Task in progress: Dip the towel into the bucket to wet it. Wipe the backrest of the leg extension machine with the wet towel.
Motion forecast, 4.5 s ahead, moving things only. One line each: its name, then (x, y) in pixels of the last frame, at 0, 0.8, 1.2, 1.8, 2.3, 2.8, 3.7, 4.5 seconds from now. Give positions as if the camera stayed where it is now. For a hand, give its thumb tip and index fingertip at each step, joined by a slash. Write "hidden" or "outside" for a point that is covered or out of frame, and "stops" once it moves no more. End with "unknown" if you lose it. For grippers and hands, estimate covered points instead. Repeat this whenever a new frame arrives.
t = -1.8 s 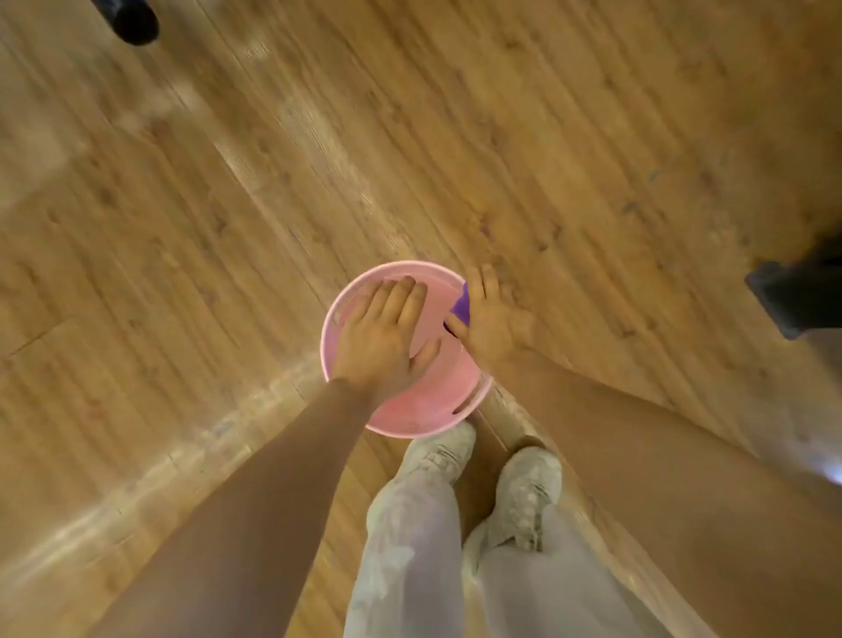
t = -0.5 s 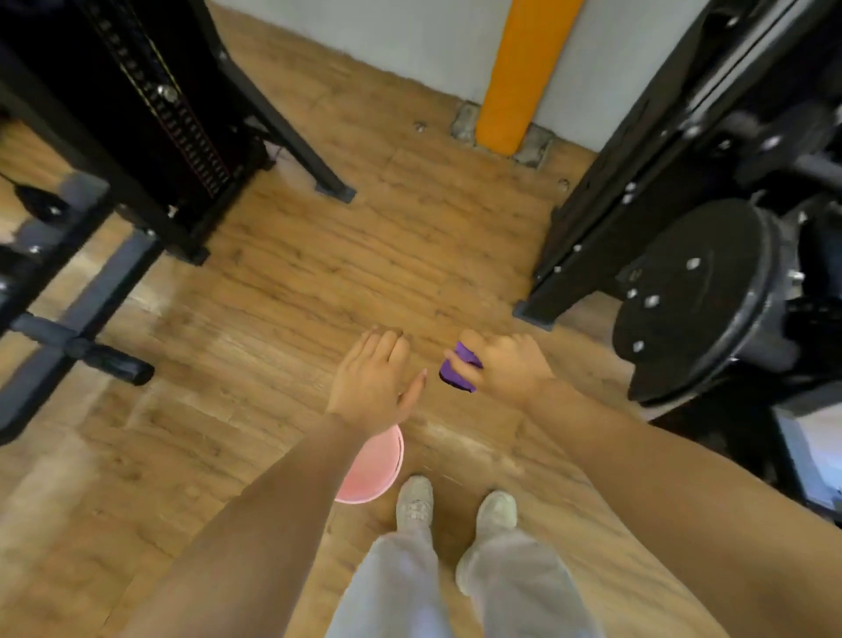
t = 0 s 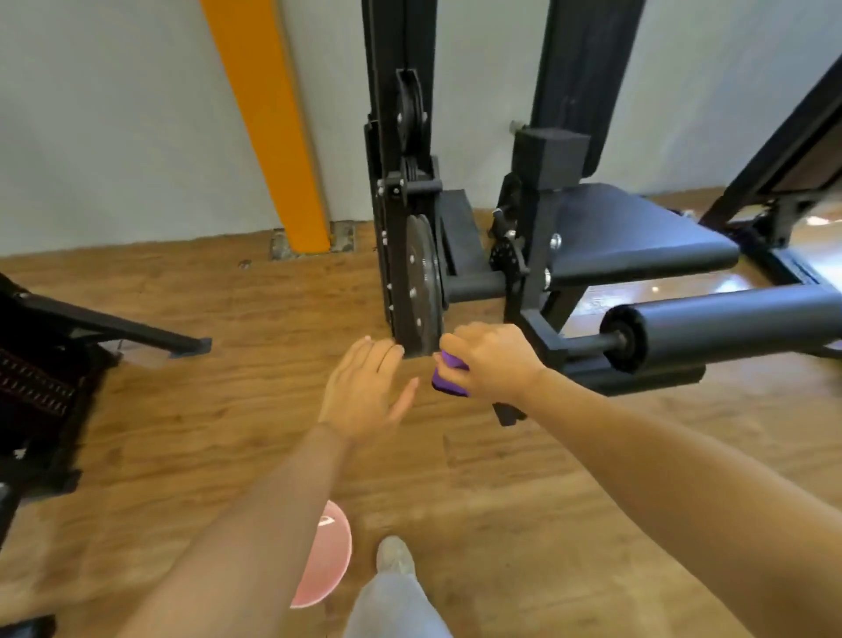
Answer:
purple towel: (451, 374) outside outside outside outside outside (736, 23) outside
left hand: (411, 376)/(393, 354) outside outside outside outside outside (720, 26)/(697, 21) outside
right hand: (439, 358)/(458, 360) outside outside outside outside outside (732, 9)/(722, 7) outside

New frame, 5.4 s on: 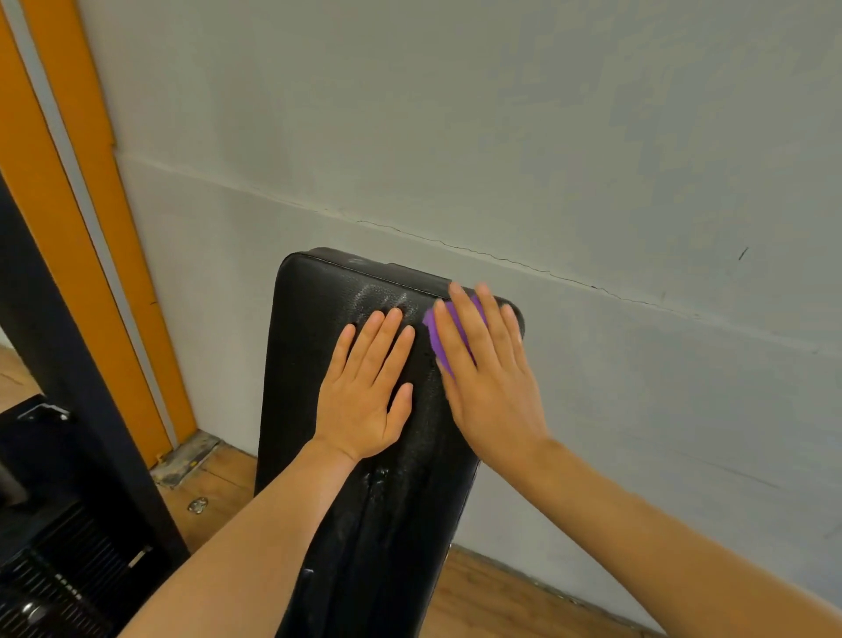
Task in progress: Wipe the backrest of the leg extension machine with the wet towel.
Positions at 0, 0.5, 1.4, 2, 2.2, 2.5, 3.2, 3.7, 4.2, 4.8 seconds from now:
purple towel: (455, 332) (447, 331) (467, 416) (454, 399) (457, 420) (450, 410) (450, 434) (414, 519) (405, 588) (397, 619)
left hand: (409, 371)/(404, 315) (408, 374)/(398, 316) (406, 373)/(394, 317) (405, 372)/(390, 317) (407, 371)/(392, 316) (404, 376)/(390, 324) (400, 404)/(390, 349) stops
right hand: (448, 346)/(450, 292) (450, 345)/(450, 296) (474, 435)/(459, 386) (438, 404)/(459, 360) (442, 435)/(465, 395) (446, 419)/(460, 380) (445, 443)/(470, 408) (420, 530)/(422, 494) outside/(386, 576) outside/(377, 593)

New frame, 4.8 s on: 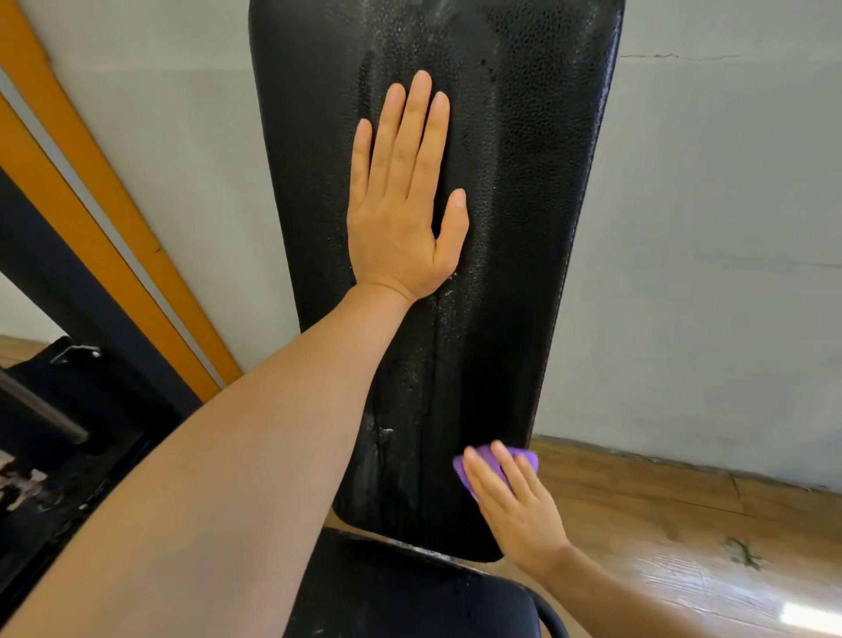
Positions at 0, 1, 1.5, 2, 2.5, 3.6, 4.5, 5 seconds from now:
purple towel: (493, 468) (494, 259) (515, 190) (539, 121) (509, 83) (423, 32) outside (498, 57)
left hand: (450, 174)/(424, 101) (436, 173)/(417, 102) (436, 179)/(397, 99) (415, 182)/(367, 111) (407, 172)/(362, 104) (405, 178)/(358, 111) (402, 184)/(353, 123) (401, 180)/(352, 123)
right hand: (506, 509)/(467, 444) (501, 276)/(504, 211) (518, 205)/(514, 126) (525, 168)/(492, 97) (513, 120)/(462, 62) (421, 85)/(371, 30) (382, 41)/(349, 4) (496, 122)/(438, 45)

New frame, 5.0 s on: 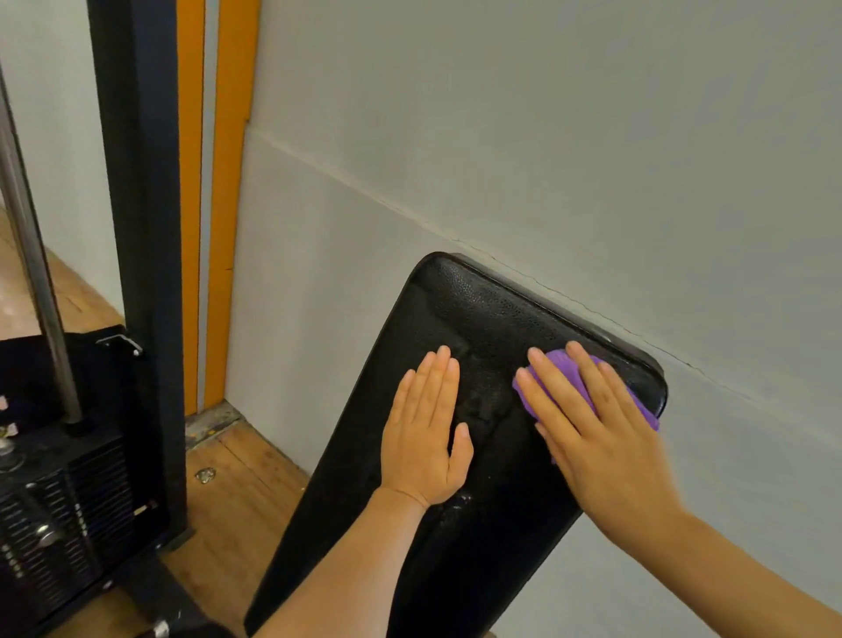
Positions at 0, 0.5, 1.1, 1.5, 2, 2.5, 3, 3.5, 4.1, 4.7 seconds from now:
purple towel: (568, 385) (554, 458) (556, 390) (536, 371) (531, 440) (517, 505) (494, 461) (500, 407) (503, 451) (478, 501)
left hand: (463, 410)/(449, 355) (456, 412)/(444, 354) (458, 414)/(446, 355) (457, 414)/(446, 354) (454, 415)/(445, 357) (455, 414)/(449, 357) (440, 420)/(446, 363) (435, 419)/(443, 365) (433, 420)/(441, 366) (437, 425)/(437, 368)
right hand: (549, 418)/(532, 358) (537, 480)/(525, 426) (503, 402)/(514, 347) (511, 376)/(531, 330) (526, 446)/(539, 404) (514, 535)/(513, 476) (481, 479)/(481, 431) (481, 425)/(493, 381) (479, 467)/(490, 422) (452, 509)/(476, 472)

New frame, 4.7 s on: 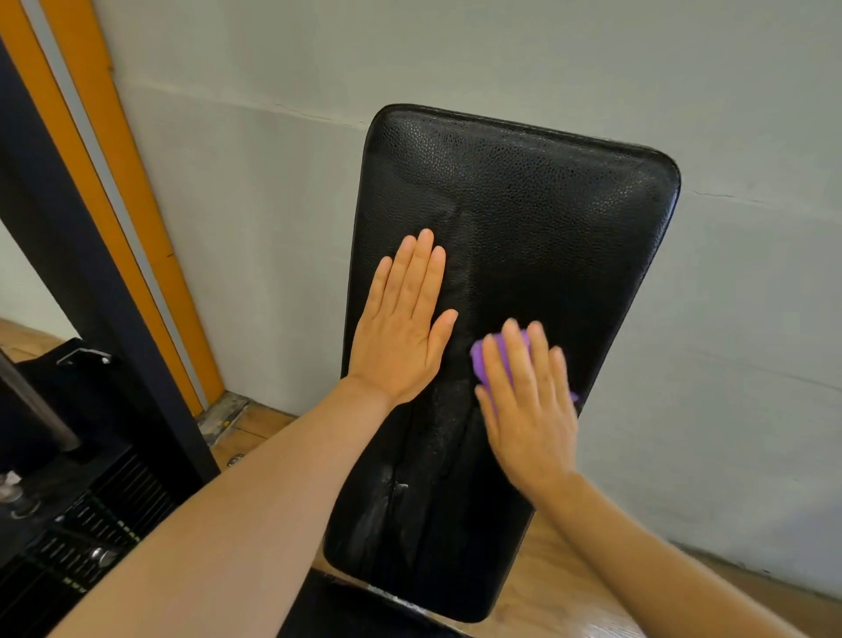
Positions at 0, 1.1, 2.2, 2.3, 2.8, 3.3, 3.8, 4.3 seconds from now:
purple towel: (509, 360) (541, 337) (446, 513) (453, 475) (480, 380) (454, 255) (400, 188) (420, 213)
left hand: (446, 302)/(427, 242) (444, 300)/(424, 243) (440, 308)/(423, 254) (441, 309)/(424, 256) (412, 318)/(392, 264) (413, 321)/(397, 267) (407, 321)/(396, 267) (403, 327)/(396, 271)
right hand: (486, 379)/(499, 333) (523, 345)/(555, 303) (476, 544)/(437, 483) (478, 500)/(452, 440) (478, 393)/(472, 344) (452, 278)/(441, 220) (379, 208)/(378, 145) (414, 227)/(394, 174)

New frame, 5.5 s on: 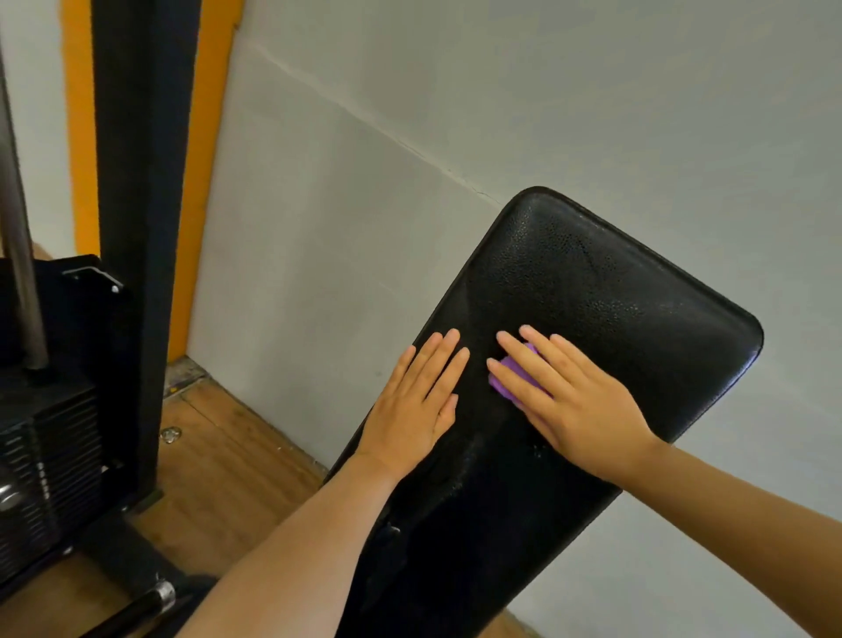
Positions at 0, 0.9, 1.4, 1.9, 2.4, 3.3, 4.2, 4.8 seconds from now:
purple towel: (517, 372) (522, 368) (555, 337) (544, 351) (536, 329) (495, 413) (466, 304) (423, 340)
left hand: (452, 389)/(460, 342) (433, 449)/(448, 353) (404, 453)/(452, 352) (395, 436)/(475, 321) (402, 429)/(471, 316) (439, 471)/(425, 363) (426, 458)/(393, 396) (421, 474)/(383, 410)
right hand: (521, 394)/(497, 348) (509, 382)/(528, 330) (545, 352)/(573, 303) (532, 365)/(561, 316) (532, 342)/(559, 297) (504, 440)/(475, 391) (462, 328)/(461, 281) (420, 365)/(414, 320)

